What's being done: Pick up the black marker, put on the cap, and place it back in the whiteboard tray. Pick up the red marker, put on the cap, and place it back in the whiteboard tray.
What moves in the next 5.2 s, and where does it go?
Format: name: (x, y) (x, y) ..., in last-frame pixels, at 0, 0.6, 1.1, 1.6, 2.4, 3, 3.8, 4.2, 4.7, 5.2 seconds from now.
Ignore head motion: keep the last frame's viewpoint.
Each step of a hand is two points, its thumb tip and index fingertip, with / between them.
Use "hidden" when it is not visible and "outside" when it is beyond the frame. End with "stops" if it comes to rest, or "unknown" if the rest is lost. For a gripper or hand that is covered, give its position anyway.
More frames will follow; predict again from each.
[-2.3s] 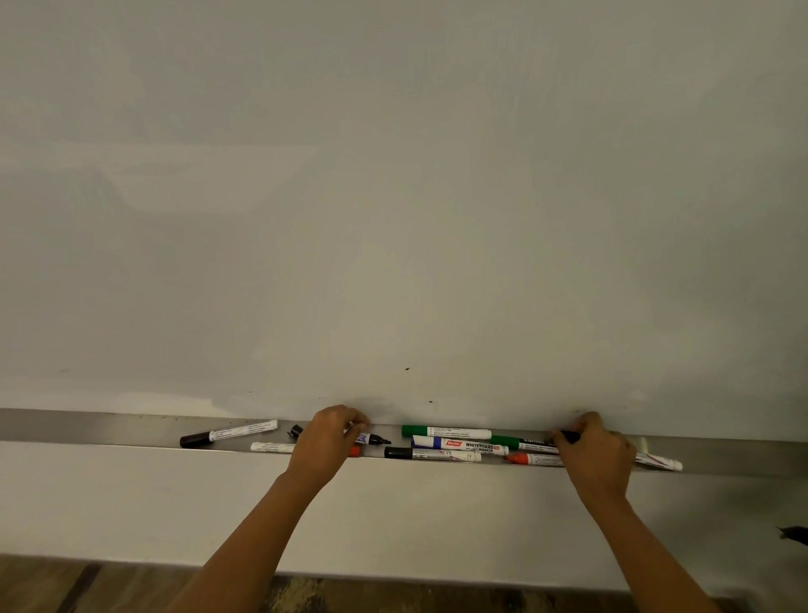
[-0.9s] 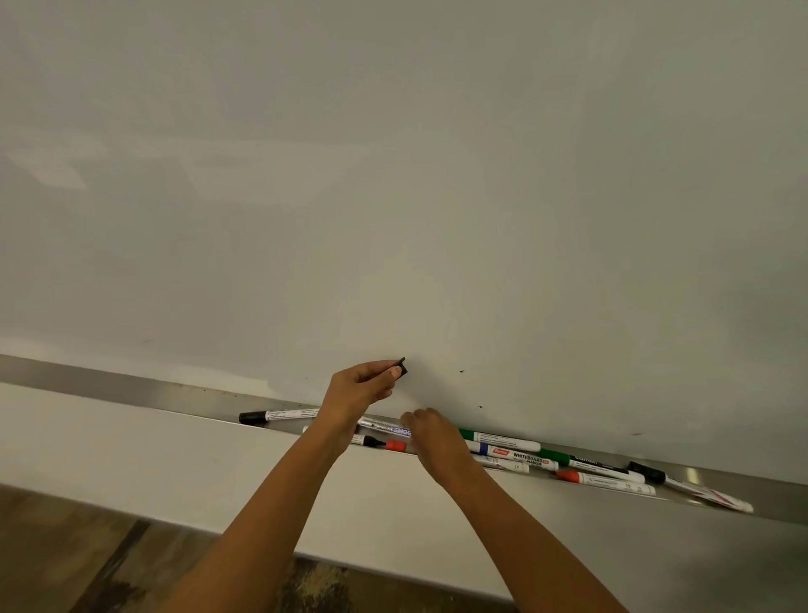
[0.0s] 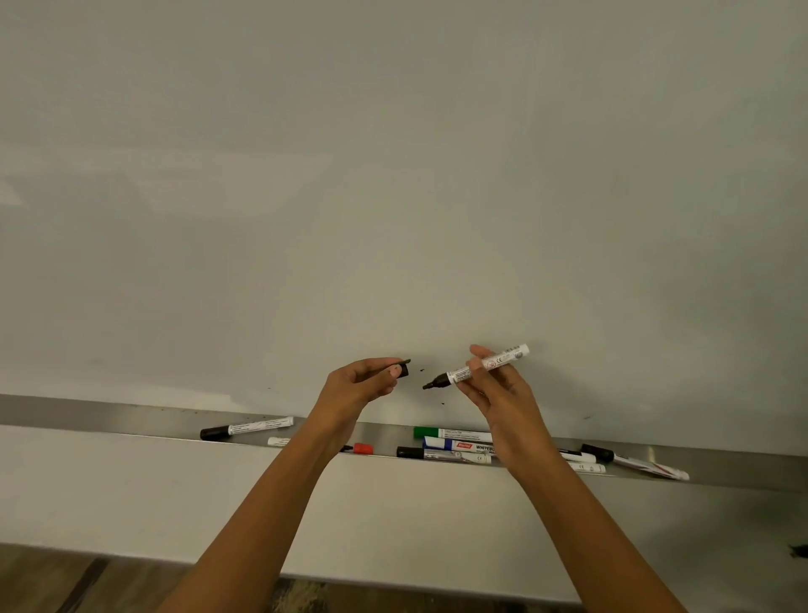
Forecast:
black marker: (477, 367) (489, 368) (448, 389) (458, 391) (400, 425) (386, 429) stops
red marker: (576, 466) (576, 466) (576, 466) (576, 466) (576, 466) (576, 466) (564, 444) (551, 406) (512, 380) (494, 345)
black marker cap: (400, 369) (424, 371) (409, 380) (423, 380) hidden hidden hidden hidden hidden hidden
red marker cap: (362, 449) (362, 449) (362, 449) (362, 449) (362, 449) (362, 449) (362, 449) (400, 444) (431, 376) (444, 330)
left hand: (397, 367)/(399, 358) (418, 369)/(422, 361) (405, 376)/(409, 366) (423, 384)/(429, 372) (341, 410)/(343, 403) (365, 443)/(370, 436) (374, 442)/(378, 441) (401, 440)/(394, 443) (423, 381)/(427, 376) (428, 332)/(428, 323)
right hand: (472, 360)/(468, 346) (485, 361)/(532, 342) (462, 391)/(457, 387) (473, 365)/(464, 393) (433, 435)/(412, 415) (493, 440)/(485, 437) (550, 446)/(538, 427) (536, 404)/(522, 380) (503, 389)/(493, 360) (490, 354)/(483, 329)

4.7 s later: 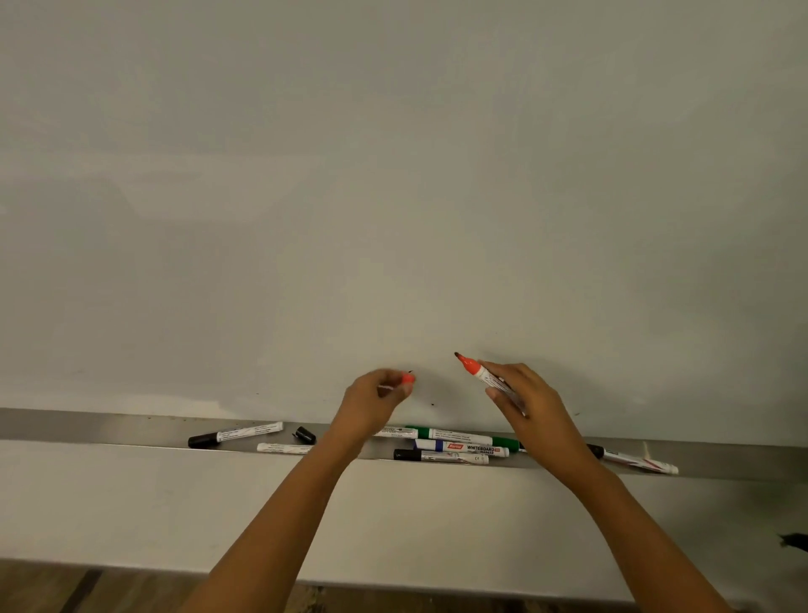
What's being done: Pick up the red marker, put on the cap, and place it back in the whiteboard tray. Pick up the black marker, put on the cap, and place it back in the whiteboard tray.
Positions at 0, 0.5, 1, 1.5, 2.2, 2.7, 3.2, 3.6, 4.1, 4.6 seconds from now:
black marker: (293, 449) (293, 449) (293, 449) (293, 449) (293, 449) (283, 449) (266, 407) (282, 392) (314, 394) (364, 390)
red marker: (490, 379) (468, 345) (460, 349) (514, 404) (545, 461) stops
red marker cap: (408, 378) (414, 332) (424, 340) hidden hidden hidden hidden hidden hidden hidden
black marker cap: (304, 436) (304, 436) (304, 436) (304, 436) (304, 436) (304, 436) (304, 436) (304, 436) (308, 433) (351, 372)
left hand: (410, 382)/(413, 376) (411, 332)/(411, 324) (425, 342)/(435, 331) (406, 372)/(408, 367) (325, 424)/(327, 419) (321, 457)/(327, 443) (347, 390)/(337, 379) (309, 425)/(316, 408) (311, 431)/(319, 411) (347, 365)/(356, 368)
right hand: (489, 387)/(478, 358) (473, 352)/(466, 328) (461, 355)/(455, 336) (519, 412)/(509, 398) (555, 471)/(544, 458) (512, 446)/(496, 434) (358, 419)/(366, 388) (364, 399)/(363, 389) (388, 403)/(388, 391) (430, 393)/(418, 368)

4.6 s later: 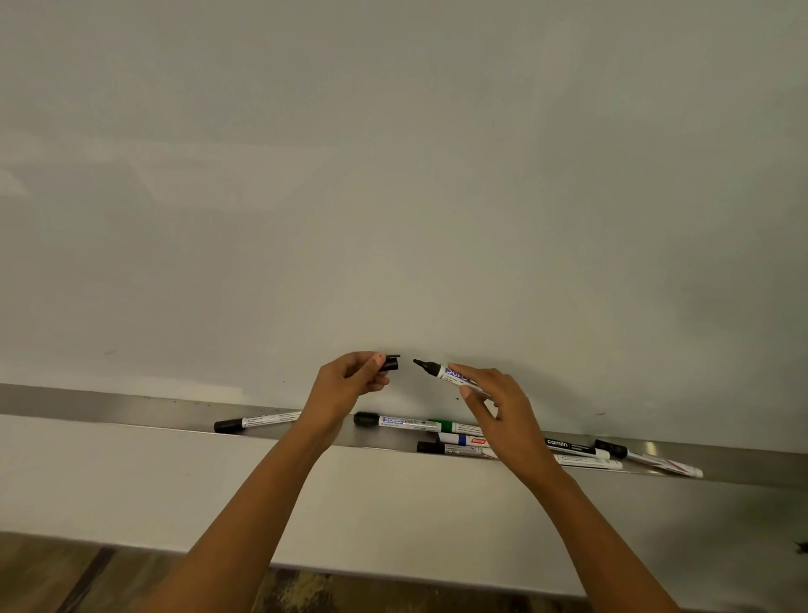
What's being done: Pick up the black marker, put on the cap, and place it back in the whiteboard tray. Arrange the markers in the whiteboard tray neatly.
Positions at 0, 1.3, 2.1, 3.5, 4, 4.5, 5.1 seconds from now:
black marker: (395, 422) (395, 422) (395, 422) (351, 422) (345, 420) (342, 416) (340, 416)
black marker: (458, 378) (454, 408) (373, 421) (332, 428) (340, 429) (328, 423) (329, 426)
black marker: (259, 421) (246, 423) (297, 430) (331, 439) (341, 438) (322, 436) (323, 436)
left hand: (380, 356)/(388, 359) (309, 399)/(307, 397) (300, 422)/(296, 412) (291, 409)/(300, 422) (294, 399)/(300, 429) (364, 449)/(365, 414) (376, 446)/(367, 408)
right hand: (463, 387)/(452, 362) (473, 416)/(449, 396) (400, 425)/(377, 410) (400, 424)/(389, 403) (388, 425)/(387, 405) (419, 437)/(411, 427) (524, 449)/(519, 426)

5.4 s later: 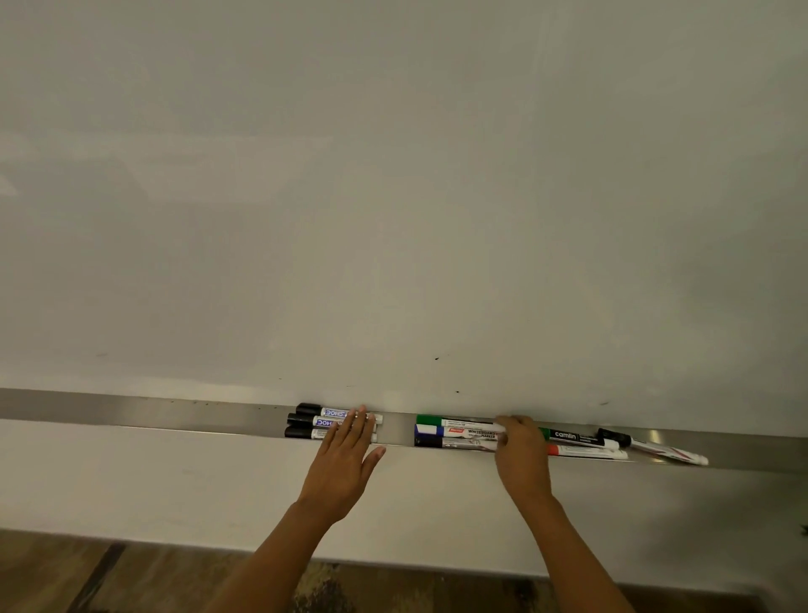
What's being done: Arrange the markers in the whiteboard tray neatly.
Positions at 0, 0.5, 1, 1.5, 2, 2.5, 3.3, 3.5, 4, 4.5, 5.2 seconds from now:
black marker: (322, 434) (322, 434) (334, 437) (336, 435) stops
red marker: (579, 451) (579, 451) (579, 451) (579, 451) (579, 451) (579, 451) (562, 450) (546, 450) (519, 447) stops
green marker with white barrel: (461, 423) (428, 420) stops
blue marker: (461, 434) (431, 431) (430, 431) (427, 429) (438, 426) stops
black marker: (460, 442) (432, 442) (427, 443) (426, 438) (435, 436) stops
green marker with black barrel: (572, 437) (572, 437) (572, 437) (572, 437) (572, 437) (572, 437) (547, 440) (545, 439) (523, 438) stops
black marker with red stripe: (651, 447) (651, 447) (651, 447) (651, 447) (651, 447) (608, 435) (552, 431) (547, 430) (520, 428) stops
left hand: (378, 445)/(363, 406) (378, 448)/(363, 408) (289, 397)/(299, 421) (296, 397)/(296, 410) (307, 400)/(315, 423) (406, 416)/(401, 398) (493, 452)/(484, 426) (503, 458)/(488, 426) (452, 448)/(446, 410) (396, 411)/(397, 395) (292, 392)/(301, 428)
right hand: (511, 441)/(498, 425) (479, 439)/(468, 427) (480, 432)/(467, 427) (479, 430)/(467, 426) (594, 435)/(584, 415) (624, 452)/(623, 443) (619, 441)/(614, 433) (605, 438)/(598, 435) (581, 435)/(568, 422) (575, 436)/(564, 428) (572, 434)/(562, 425)

